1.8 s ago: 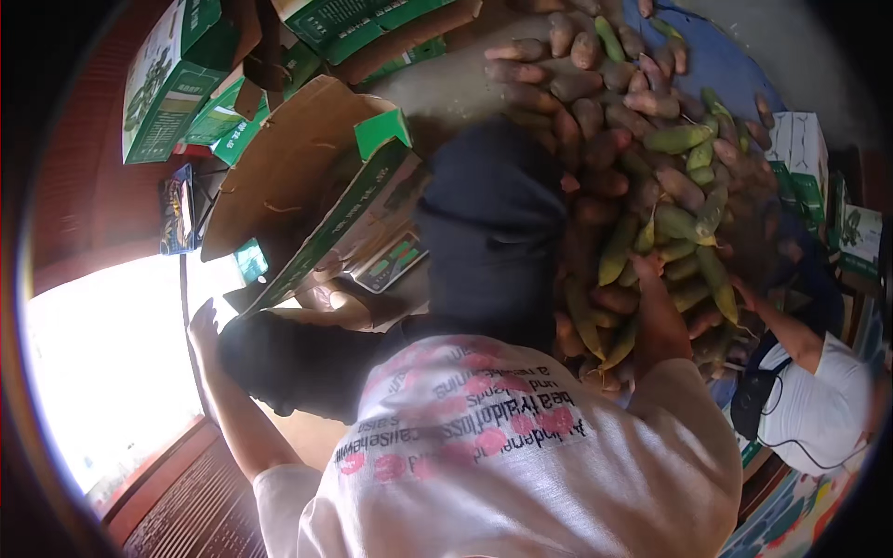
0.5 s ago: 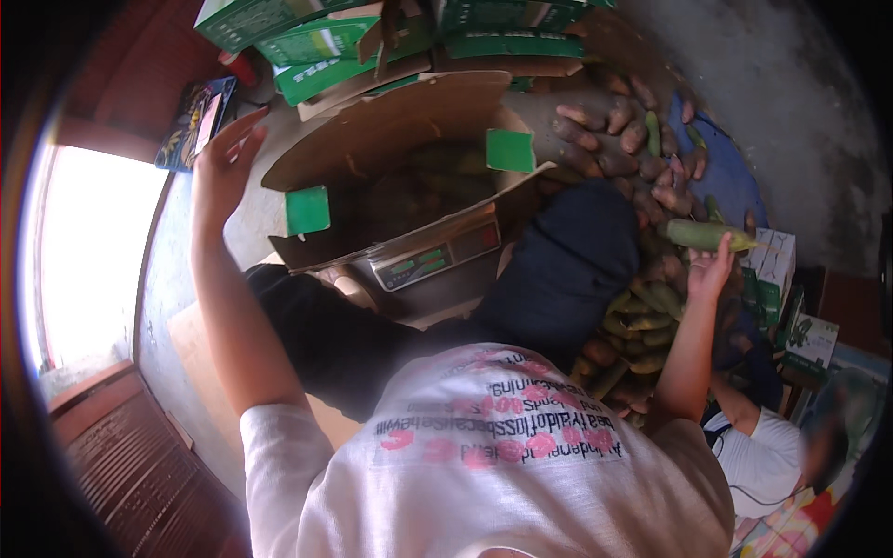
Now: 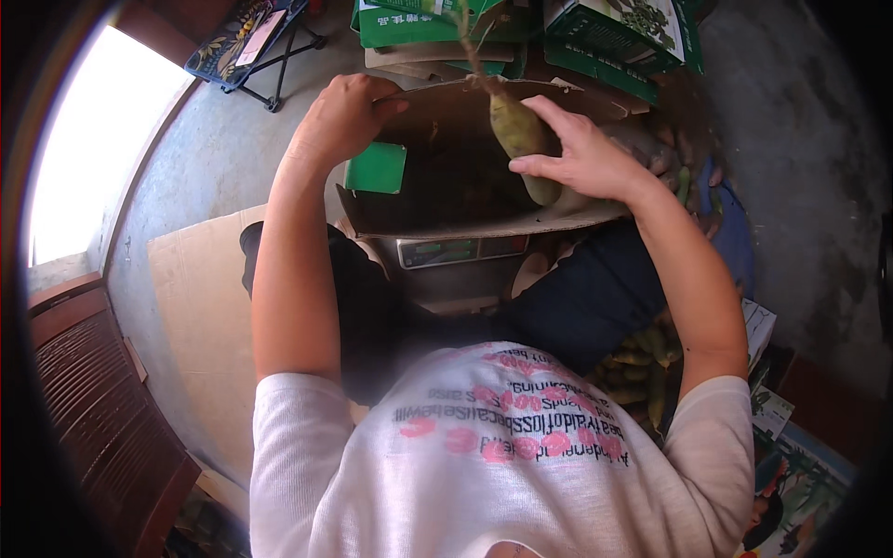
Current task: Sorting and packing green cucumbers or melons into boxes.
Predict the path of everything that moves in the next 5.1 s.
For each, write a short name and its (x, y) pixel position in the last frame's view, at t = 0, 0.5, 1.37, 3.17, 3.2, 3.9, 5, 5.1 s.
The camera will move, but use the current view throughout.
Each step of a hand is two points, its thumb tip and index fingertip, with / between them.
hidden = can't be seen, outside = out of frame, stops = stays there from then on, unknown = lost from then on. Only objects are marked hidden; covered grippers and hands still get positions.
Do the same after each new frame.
large green radish: (609, 338) (609, 338) (609, 338) (740, 249) (747, 241) hidden (460, 145) (460, 145)
left hand: (400, 104)/(397, 96) (392, 110)/(386, 101) (237, 109)/(239, 88) (395, 100)/(392, 70) (401, 99)/(398, 72) (401, 112)/(397, 98) (272, 123)/(271, 112) (266, 141)/(269, 130)
right hand: (521, 166)/(526, 114) (615, 152)/(622, 108) (589, 351)/(598, 341) (756, 278)/(767, 270) (770, 273)/(781, 259) (490, 163)/(478, 123) (564, 352)/(567, 348) (563, 347)/(569, 344)

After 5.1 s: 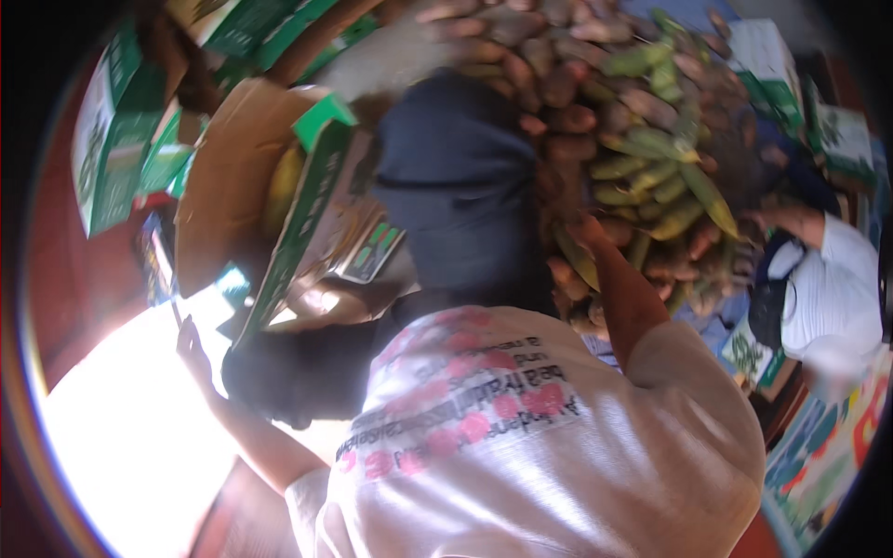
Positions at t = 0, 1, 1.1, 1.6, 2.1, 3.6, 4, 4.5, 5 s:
open green cardboard radish box: (272, 202) (272, 202) (272, 202) (263, 204) (227, 247) (395, 468) (394, 472) (400, 464) hidden
left hand: (193, 321)/(192, 311) (197, 340)/(190, 329) (187, 353)/(179, 341) (201, 233)/(186, 216) (173, 258)/(169, 254) (377, 513)/(370, 508) (387, 409)/(366, 405) (409, 445)/(392, 441) (253, 402)/(241, 400)
right hand: (567, 225)/(575, 215) (579, 126)/(584, 112) (559, 59)/(559, 41) (314, 204)/(296, 200) (223, 227)/(220, 235) (215, 418)/(208, 428) (181, 270)/(165, 270) (327, 22)/outside outside

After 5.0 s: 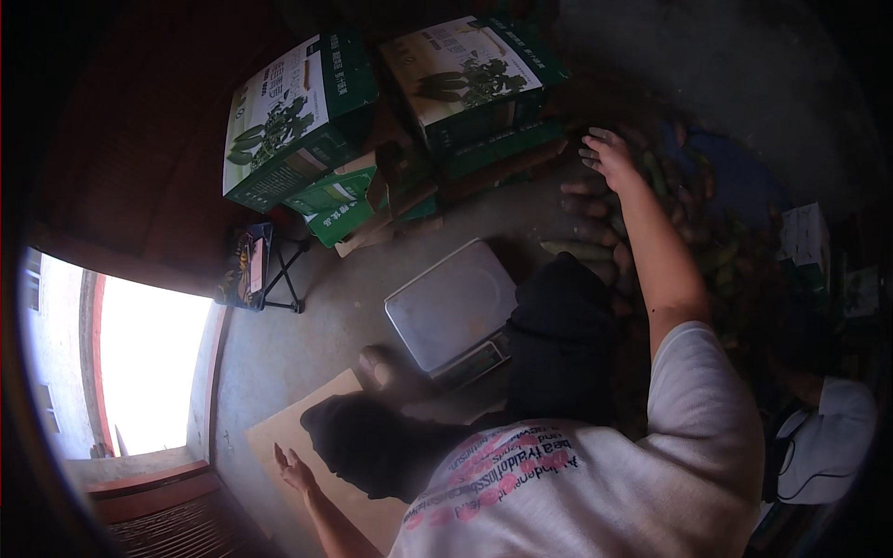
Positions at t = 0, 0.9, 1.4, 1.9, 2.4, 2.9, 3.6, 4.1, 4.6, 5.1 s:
green and white radish box with yellow handles: (467, 81) (470, 77) (474, 59) (588, 170) (417, 285) (431, 308) (449, 305) stops
slender green radish: hidden hidden hidden hidden hidden hidden hidden hidden (616, 403) (668, 430)
left hand: (292, 452)/(277, 444) (392, 277)/(387, 246) (377, 259)/(373, 229) (402, 267)/(382, 228) (346, 330)/(342, 317) (391, 383)/(398, 370) (307, 346)/(302, 319) (274, 337)/(272, 329) (283, 328)/(280, 321) (321, 286)/(310, 260)
right hand: (587, 136)/(589, 129) (532, 77)/(538, 83) (534, 8)/(540, 10) (629, 72)/(634, 64) (525, 233)/(515, 225) (555, 276)/(543, 271) (648, 280)/(648, 271) (608, 418)/(618, 407) (615, 433)/(634, 418) (671, 389)/(676, 362)

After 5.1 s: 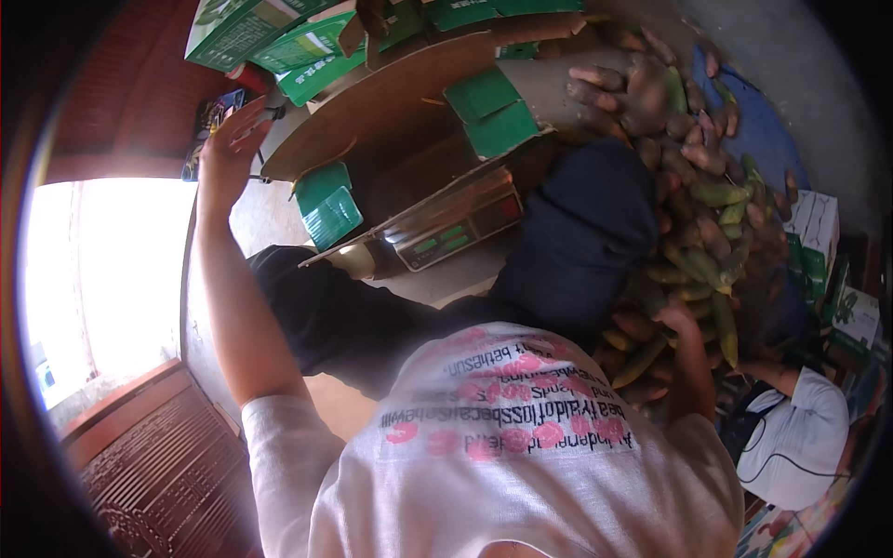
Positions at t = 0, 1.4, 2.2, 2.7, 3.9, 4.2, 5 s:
green and white radish box with yellow handles: (412, 156) (418, 176) (400, 153) (400, 153) (383, 166) (340, 182) (392, 191)
purple and green radish: hidden hidden hidden (620, 312) (716, 146) (383, 160) hidden
left hand: (262, 131)/(255, 106) (300, 153)/(305, 142) (224, 149)/(227, 128) (219, 193)/(221, 176) (310, 215)/(305, 205) (282, 210)/(289, 186) (284, 207)/(289, 169)
right hand: (653, 313)/(663, 287) (369, 121)/(337, 110) (605, 298)/(612, 286) (624, 319)/(638, 292) (746, 208)/(755, 141) (415, 163)/(406, 108) (357, 111)/(337, 100)

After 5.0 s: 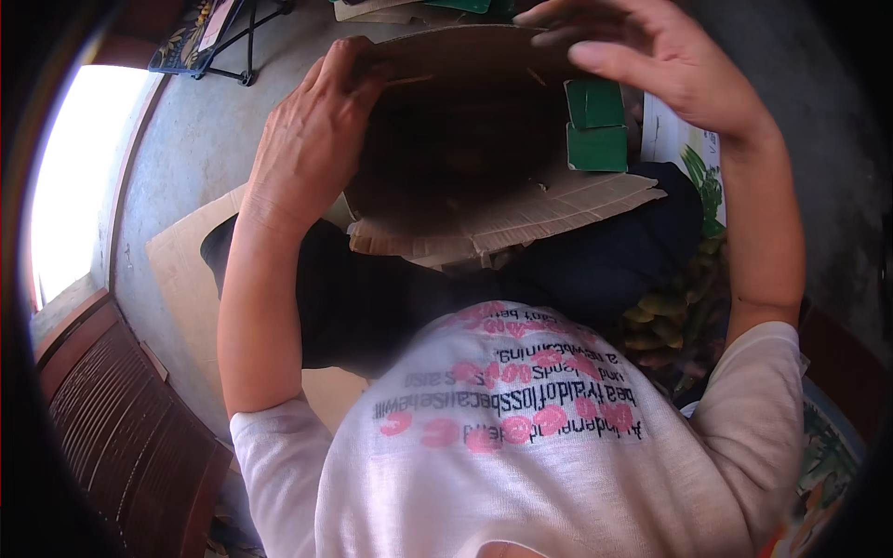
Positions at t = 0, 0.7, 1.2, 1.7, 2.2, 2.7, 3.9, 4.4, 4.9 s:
green and white radish box with yellow handles: (495, 146) (485, 131) (485, 131) (485, 131) (485, 131) (488, 134) (488, 119) stops
thick pale green radish: hidden hidden hidden hidden (677, 271) (747, 174) hidden hidden hidden
left hand: (348, 116)/(384, 65) (293, 34)/(310, 16) (236, 128)/(241, 114) (261, 126)/(268, 113) (279, 57)/(291, 29) (421, 48)/(422, 29) (361, 2)/outside (257, 82)/(265, 55) (263, 124)/(270, 96)
right hand: (582, 60)/(542, 23) (568, 319)/(572, 307) (633, 258)/(647, 242) (612, 274)/(631, 268) (663, 266)/(681, 260) (748, 215)/(782, 149) (590, 311)/(589, 297) (591, 300)/(598, 288) (580, 290)/(579, 289)

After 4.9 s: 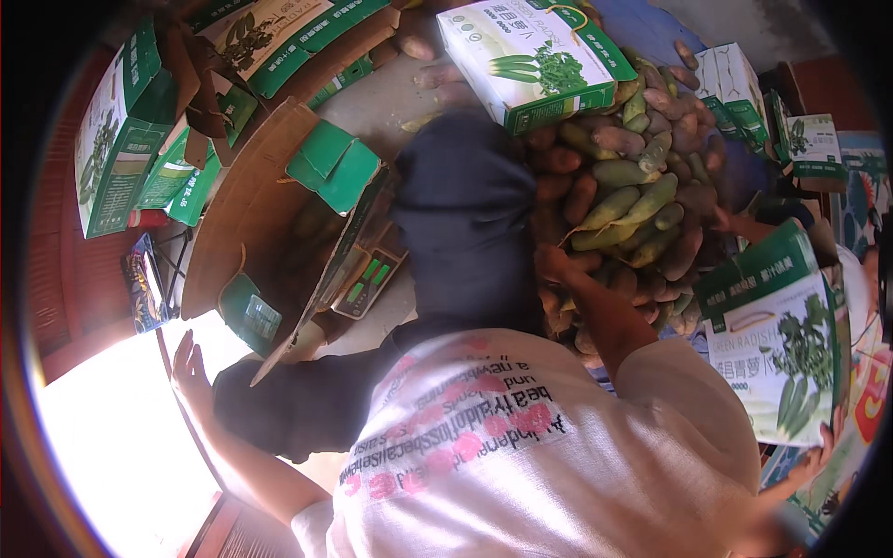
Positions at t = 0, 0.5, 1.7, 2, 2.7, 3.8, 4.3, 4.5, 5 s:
green and white radish box with yellow handles: (293, 234) (293, 234) (293, 234) (293, 234) (289, 254) (304, 228) stops
green radish with thin root: hidden hidden (635, 165) (609, 78) hidden hidden hidden hidden hidden
left hand: (194, 346)/(188, 330) (197, 346)/(194, 331) (180, 328)/(172, 312) (172, 271)/(164, 251) (200, 262)/(200, 252) (144, 263)/(153, 246) (176, 372)/(172, 358) (186, 368)/(185, 360) (192, 359)/(191, 350)
right hand: (537, 260)/(537, 259) (555, 249)/(556, 238) (632, 162)/(637, 157) (666, 45)/(657, 37) (300, 270)/(296, 256) (573, 305)/(569, 296) (596, 236)/(605, 240) (608, 224)/(603, 223) (608, 219)/(600, 228)

